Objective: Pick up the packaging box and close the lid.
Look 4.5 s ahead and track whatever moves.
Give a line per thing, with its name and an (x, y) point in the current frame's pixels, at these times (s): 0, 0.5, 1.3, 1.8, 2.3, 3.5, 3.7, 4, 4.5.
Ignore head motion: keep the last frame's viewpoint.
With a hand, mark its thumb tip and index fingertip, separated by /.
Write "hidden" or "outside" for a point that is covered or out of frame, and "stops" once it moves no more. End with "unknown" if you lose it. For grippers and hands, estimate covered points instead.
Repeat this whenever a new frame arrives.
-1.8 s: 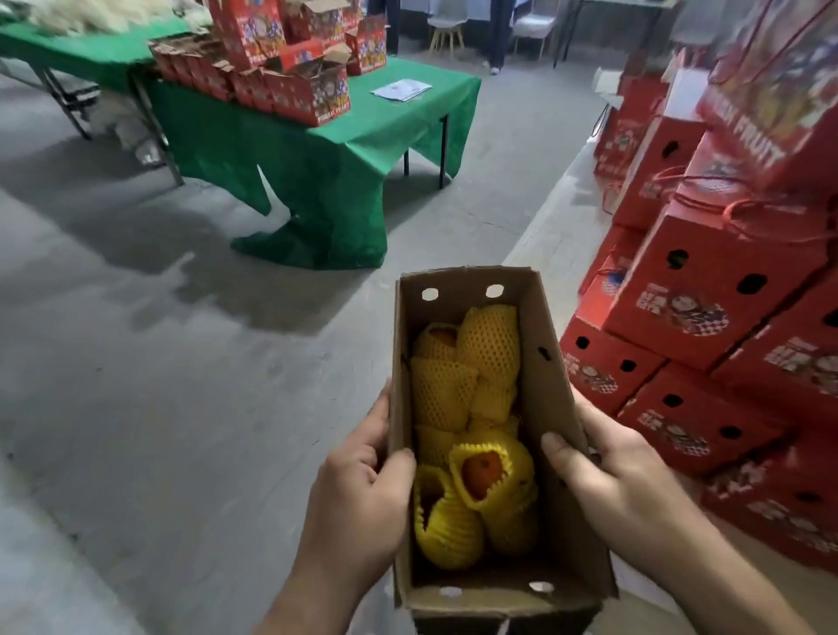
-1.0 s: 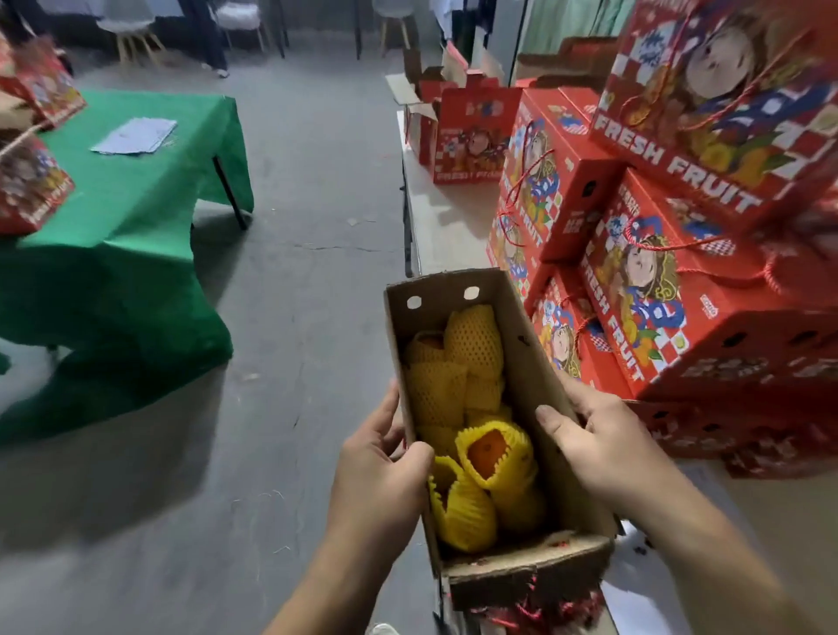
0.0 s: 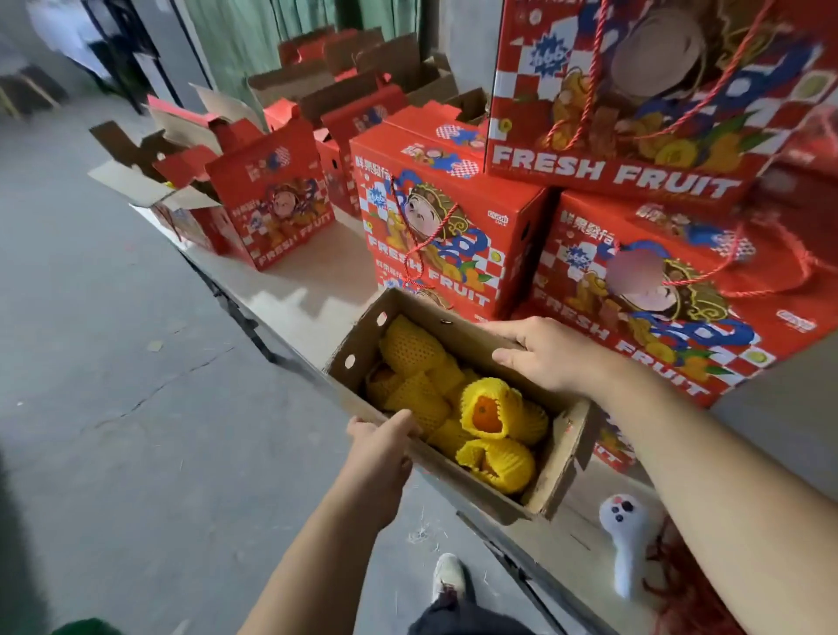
red fruit gift box with rope handles: (458, 403) (443, 382) (425, 401) (430, 407) (434, 407) (417, 414) (419, 407) (420, 401) (425, 406)
left hand: (420, 428)/(398, 421) (344, 323)/(383, 362) (381, 353)/(395, 304) (406, 332)/(401, 321) (416, 300)/(405, 322) (386, 334)/(399, 316) (386, 326)/(397, 311) (380, 303)/(396, 310) (416, 350)/(420, 308)
right hand: (493, 351)/(476, 316) (536, 400)/(578, 393) (515, 438)/(524, 439) (499, 410)/(504, 402) (510, 408)/(557, 400) (509, 438)/(537, 412) (510, 432)/(533, 394) (554, 405)/(521, 393) (506, 401)/(512, 371)

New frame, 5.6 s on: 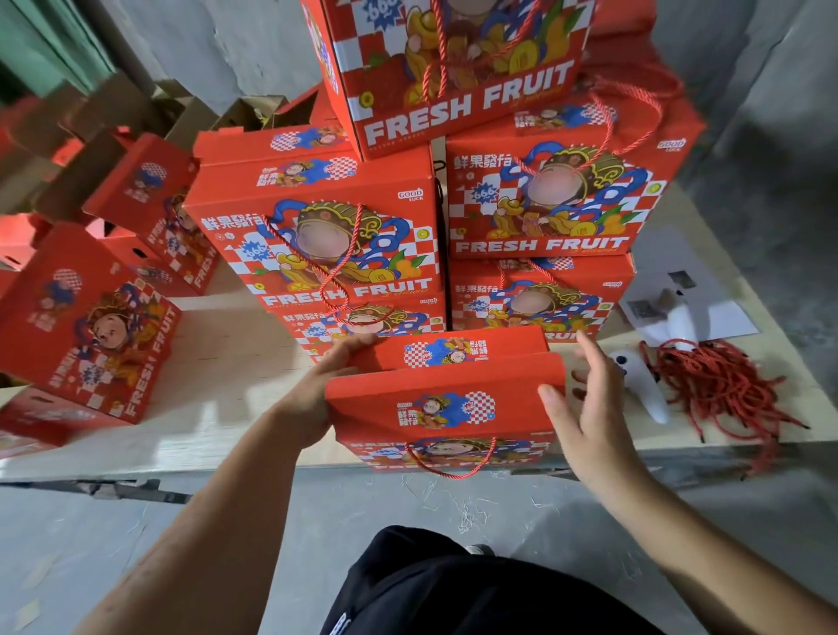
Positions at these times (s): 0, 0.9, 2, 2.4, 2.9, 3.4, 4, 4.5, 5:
left hand: (371, 366)/(379, 340) (447, 448)/(417, 360) (447, 453)/(413, 378) (446, 447)/(417, 363) (443, 453)/(410, 376) (445, 447)/(410, 376) (419, 365)/(398, 326) (401, 368)/(386, 349) (430, 441)/(401, 369)
right hand: (547, 380)/(563, 345) (473, 443)/(495, 338) (475, 453)/(510, 356) (464, 439)/(496, 338) (491, 366)/(471, 341) (488, 373)/(466, 319) (483, 361)/(485, 326) (485, 368)/(496, 325) (462, 436)/(497, 349)

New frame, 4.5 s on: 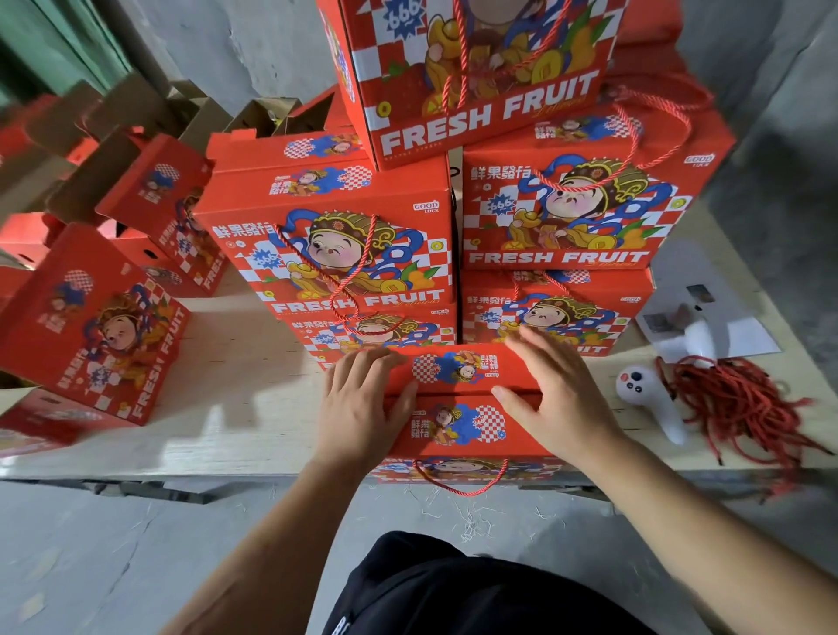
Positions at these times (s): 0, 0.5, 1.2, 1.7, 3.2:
red fruit gift box with rope handles: (458, 408) (459, 408) (461, 415) (462, 408) (494, 452)
left hand: (411, 382)/(396, 361) (439, 459)/(411, 382) (431, 425)/(412, 372) (386, 387)/(377, 369) (477, 324)/(489, 287)
right hand: (497, 384)/(509, 340) (472, 455)/(510, 365) (497, 436)/(519, 371) (537, 394)/(532, 381) (515, 305)/(501, 350)

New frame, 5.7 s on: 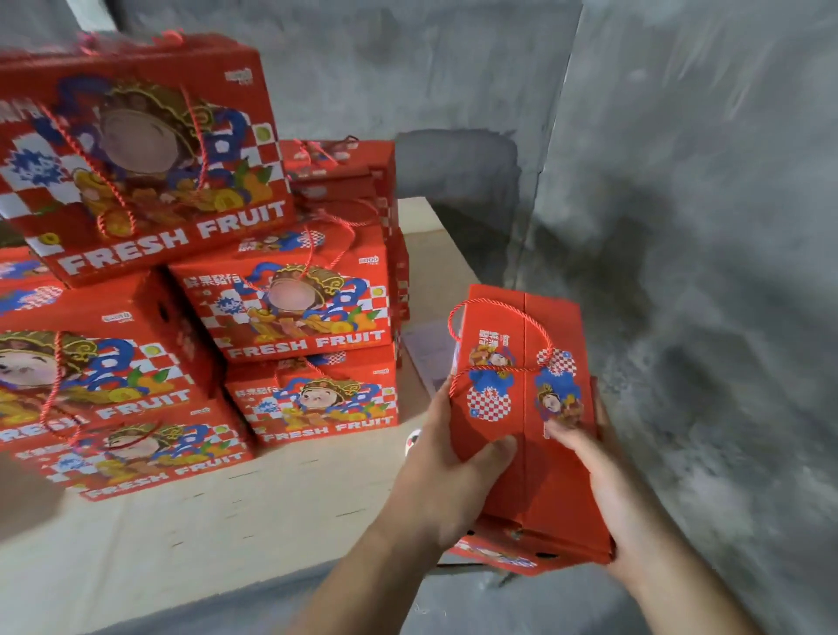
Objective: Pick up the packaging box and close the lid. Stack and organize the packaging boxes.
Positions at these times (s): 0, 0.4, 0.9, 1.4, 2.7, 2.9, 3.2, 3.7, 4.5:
red fruit gift box with rope handles: (524, 426) (626, 318) (606, 232) (559, 179) (336, 194) (337, 193) (335, 193) (336, 195) (340, 188)
red fruit gift box with rope handles: hidden hidden hidden hidden (235, 170) (235, 170) (204, 196) (231, 198) (376, 125)
left hand: (513, 441)/(485, 383) (629, 323)/(583, 300) (613, 231)/(572, 222) (558, 182)/(531, 183) (321, 193)/(299, 197) (320, 190)/(295, 198) (318, 194)/(293, 196) (318, 196)/(293, 196) (357, 142)/(342, 140)
right hand: (536, 431)/(537, 387) (645, 303)/(637, 268) (616, 226)/(603, 204) (564, 171)/(544, 158) (325, 194)/(318, 188) (283, 184)/(271, 179) (232, 221)/(195, 209) (241, 197)/(227, 204) (401, 164)/(397, 169)

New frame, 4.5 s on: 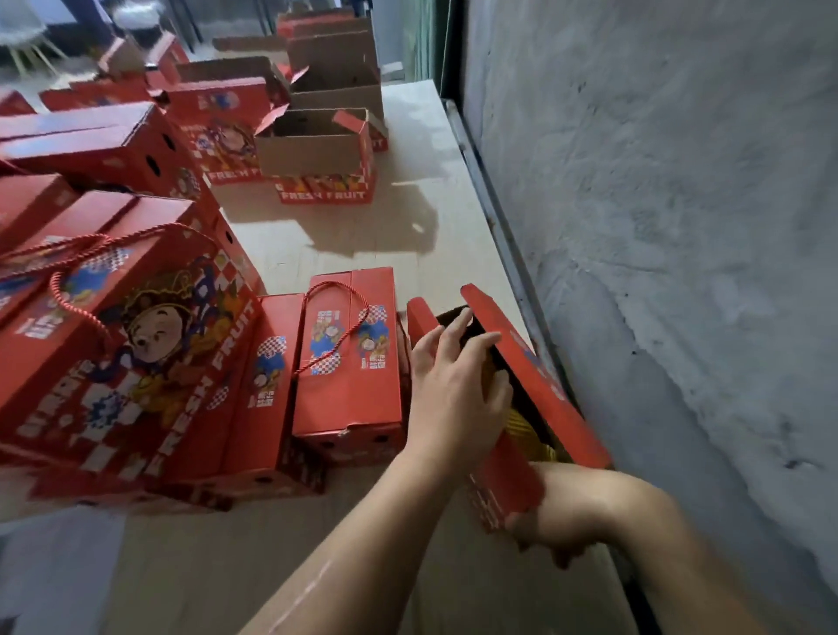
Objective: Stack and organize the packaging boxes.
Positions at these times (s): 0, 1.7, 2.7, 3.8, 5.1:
red fruit gift box with rope handles: (508, 412) hidden hidden outside outside

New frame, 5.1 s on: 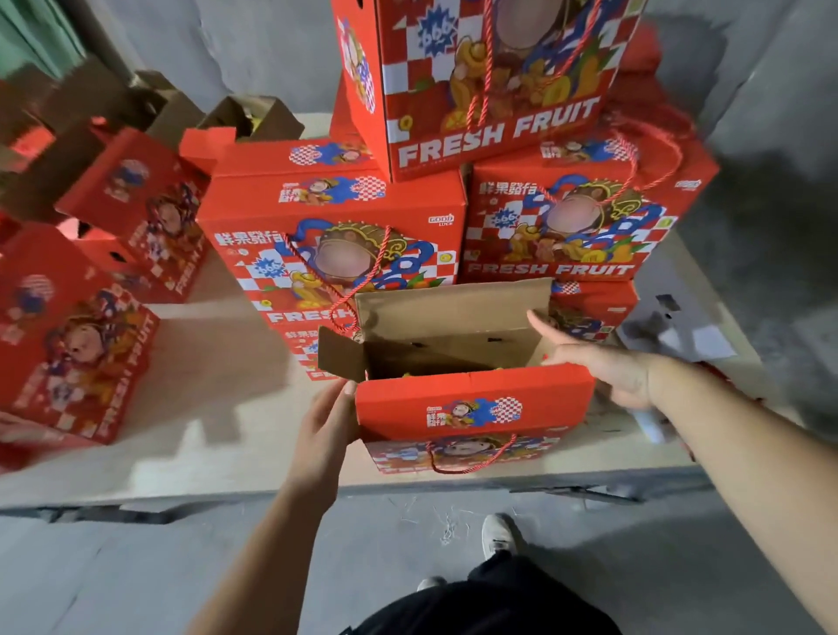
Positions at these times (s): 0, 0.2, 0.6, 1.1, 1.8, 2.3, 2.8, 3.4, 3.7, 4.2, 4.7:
red fruit gift box with rope handles: (465, 390) (464, 389) (471, 400) (469, 403) (472, 404) (465, 404) (471, 412) (467, 415) (466, 414) (465, 402) (463, 404)
left hand: (357, 380)/(371, 391) (353, 387)/(354, 373) (395, 388)/(386, 330) (373, 353)/(381, 336) (413, 397)/(379, 322) (372, 360)/(360, 329) (379, 404)/(384, 379) (361, 388)/(386, 372) (374, 382)/(374, 339) (414, 378)/(385, 316) (418, 406)/(395, 340)
right hand: (528, 356)/(522, 309) (532, 357)/(524, 308) (553, 379)/(535, 332) (530, 363)/(554, 335) (549, 345)/(553, 300) (541, 381)/(528, 352) (555, 461)/(544, 407) (544, 378)/(539, 351) (569, 394)/(553, 369) (569, 404)/(564, 349) (543, 383)/(540, 352)

